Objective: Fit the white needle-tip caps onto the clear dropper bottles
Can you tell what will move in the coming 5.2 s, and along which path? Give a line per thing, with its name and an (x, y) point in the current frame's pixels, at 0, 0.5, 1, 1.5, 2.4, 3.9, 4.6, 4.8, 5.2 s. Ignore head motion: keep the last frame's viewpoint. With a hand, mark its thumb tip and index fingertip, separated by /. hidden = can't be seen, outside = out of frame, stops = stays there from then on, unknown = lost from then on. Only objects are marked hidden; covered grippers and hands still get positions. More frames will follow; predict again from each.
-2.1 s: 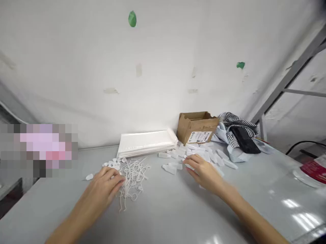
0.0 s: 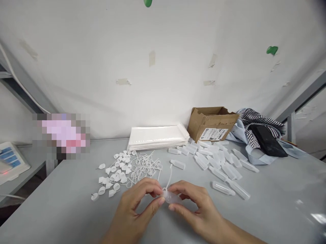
clear dropper bottle: (172, 198) (172, 204) (171, 202) (171, 209) (168, 209) (103, 222) stops
clear dropper bottle: (178, 164) (178, 164) (178, 164) (178, 164) (178, 164) (178, 164) (176, 172) (175, 178) (172, 186)
white cap with tether ring: (169, 182) (171, 187) (175, 191) (172, 187) (173, 190) hidden hidden hidden hidden
left hand: (161, 198)/(162, 200) (166, 203)/(169, 199) (167, 197)/(168, 200) (166, 201)/(166, 197) (158, 218)/(171, 191) (136, 190)/(141, 192) (155, 186)/(164, 189) (154, 184)/(162, 188) (156, 187)/(163, 190)
right hand: (170, 205)/(167, 194) (166, 218)/(163, 189) (166, 213)/(164, 200) (164, 211)/(168, 202) (163, 202)/(167, 199) (184, 168)/(179, 163) (179, 175)/(175, 178) (177, 181)/(176, 181) (173, 193)/(171, 188)

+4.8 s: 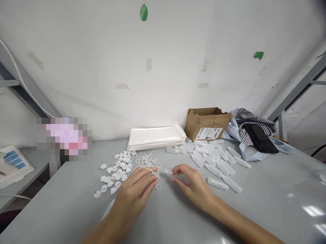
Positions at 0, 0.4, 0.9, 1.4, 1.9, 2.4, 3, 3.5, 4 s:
clear dropper bottle: (173, 175) (169, 181) (170, 187) (172, 190) (170, 192) (170, 187) (170, 187) (166, 188) (118, 221)
white cap with tether ring: (153, 173) (156, 177) (160, 180) (156, 178) (160, 179) (165, 172) (165, 174) (163, 173) (125, 190)
left hand: (153, 179)/(160, 183) (155, 181)/(160, 184) (157, 183)/(163, 186) (162, 190)/(166, 185) (166, 185)/(166, 187) (158, 191)/(167, 178) (166, 197)/(170, 180) (161, 199)/(169, 182) (111, 236)/(121, 191)
right hand: (174, 177)/(173, 177) (170, 187)/(169, 183) (168, 192)/(168, 185) (168, 196)/(168, 189) (167, 199)/(167, 179) (167, 193)/(164, 179) (167, 192)/(166, 182) (162, 192)/(171, 187) (159, 210)/(158, 189)

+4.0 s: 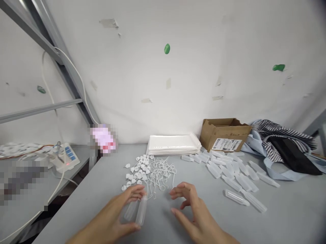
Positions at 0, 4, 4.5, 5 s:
clear dropper bottle: (187, 159) (187, 159) (187, 159) (196, 170)
white cap with tether ring: (146, 187) hidden hidden (149, 196)
white cap with tether ring: hidden hidden (164, 176) (157, 172)
left hand: (136, 222)/(143, 187) (159, 183)/(163, 183) (164, 182)/(170, 177) (156, 166)/(159, 164)
right hand: (176, 209)/(175, 190) (192, 168)/(190, 161) (184, 171)/(184, 164) (192, 168)/(188, 167)

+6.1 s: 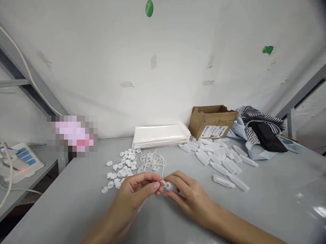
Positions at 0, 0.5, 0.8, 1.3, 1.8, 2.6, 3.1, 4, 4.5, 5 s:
clear dropper bottle: (170, 187) (169, 190) (164, 190) (167, 185) (170, 189) (132, 222) (129, 218) (129, 217) (129, 216) (125, 216)
white cap with tether ring: (161, 185) (145, 198) (144, 197) (156, 196) (171, 173) (146, 200) (142, 202) stops
left hand: (161, 182)/(163, 180) (164, 185)/(161, 185) (162, 184)/(161, 184) (165, 185)/(165, 194) (170, 203)/(169, 175) (125, 233)/(140, 204) (122, 230)/(136, 200) (125, 231)/(133, 204) (122, 230)/(136, 200) (119, 234)/(137, 197)
right hand: (167, 191)/(162, 184) (166, 196)/(164, 180) (169, 193)/(158, 182) (167, 195)/(159, 174) (173, 183)/(164, 184) (161, 206)/(155, 192) (152, 227)/(143, 214) (154, 223)/(144, 214) (154, 224)/(144, 214) (161, 217)/(146, 210)

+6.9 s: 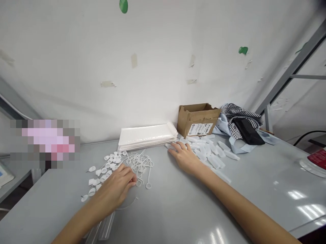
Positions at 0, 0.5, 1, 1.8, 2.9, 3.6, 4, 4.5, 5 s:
clear dropper bottle: (171, 146) (171, 153) (164, 160) (153, 176) (150, 181) (148, 191) (137, 203) (120, 224) (117, 225)
white cap with tether ring: (137, 179) (124, 161) (108, 156) (137, 175) (142, 198) (159, 180) (151, 187) hidden hidden
left hand: (136, 179)/(134, 189) (124, 158)/(125, 161) (109, 151)/(109, 155) (140, 171)/(137, 172) (143, 180)/(142, 198) (152, 205)/(146, 175) (133, 210)/(139, 189) (109, 238)/(125, 207) (105, 240)/(122, 212)
right hand: (181, 155)/(171, 152) (173, 156)/(173, 157) (162, 161)/(162, 159) (152, 182)/(152, 163) (149, 186)/(144, 177) (151, 182)/(143, 185) (155, 167)/(150, 175) (135, 209)/(124, 215) (127, 212)/(127, 216)

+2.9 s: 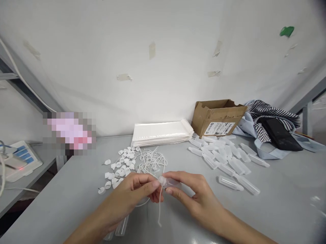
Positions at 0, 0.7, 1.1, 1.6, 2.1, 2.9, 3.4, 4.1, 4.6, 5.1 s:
clear dropper bottle: (169, 182) (168, 194) (154, 204) (135, 222) (133, 223) stops
clear dropper bottle: (196, 151) (196, 151) (196, 151) (196, 151) (196, 151) (196, 151) (196, 151) (194, 153) (194, 154) (188, 158)
white cap with tether ring: (160, 200) (178, 183) (167, 188) hidden hidden (149, 206) stops
white cap with tether ring: hidden hidden hidden hidden hidden hidden (137, 178) (136, 162) (133, 160) (143, 168)
left hand: (161, 180)/(160, 200) (170, 208)/(165, 176) (149, 210)/(156, 189) (125, 233)/(140, 204) (121, 235)/(137, 209) (136, 169)/(134, 179) (138, 167)/(137, 174) (134, 160)/(134, 162) (131, 159)/(133, 159) (139, 167)/(143, 167)
right hand: (168, 188)/(161, 177) (172, 185)/(161, 186) (174, 167)/(167, 175) (151, 209)/(140, 213) (143, 210)/(142, 214) (181, 167)/(172, 168) (202, 149)/(198, 148) (200, 156)/(195, 152) (197, 157)/(195, 155) (190, 162)/(187, 157)

